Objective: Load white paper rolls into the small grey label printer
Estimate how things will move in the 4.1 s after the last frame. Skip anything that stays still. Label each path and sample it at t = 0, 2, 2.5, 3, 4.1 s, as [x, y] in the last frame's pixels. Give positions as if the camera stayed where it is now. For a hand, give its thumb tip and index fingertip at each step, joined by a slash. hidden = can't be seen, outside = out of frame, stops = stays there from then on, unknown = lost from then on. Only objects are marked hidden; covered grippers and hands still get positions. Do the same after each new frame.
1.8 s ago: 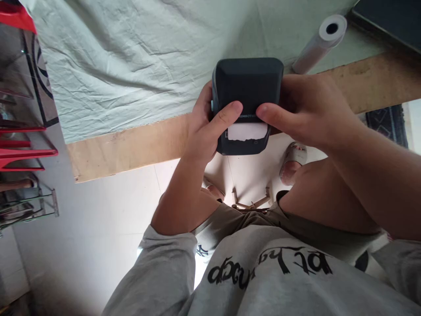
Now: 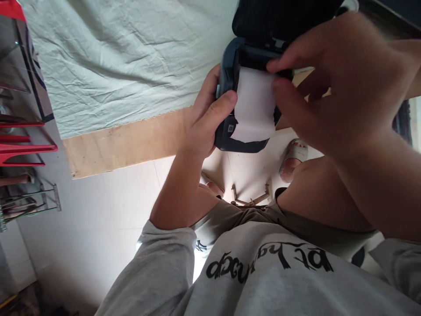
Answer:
thin white paper roll with wide core: [255, 97] hidden hidden [402, 1] hidden
white paper roll with narrow core: [349, 7] [349, 7] [298, 40] [263, 64] [252, 120]
left hand: [232, 87]/[241, 66] [223, 82]/[236, 64] [222, 82]/[233, 63] [224, 82]/[236, 61] [240, 117]/[222, 52]

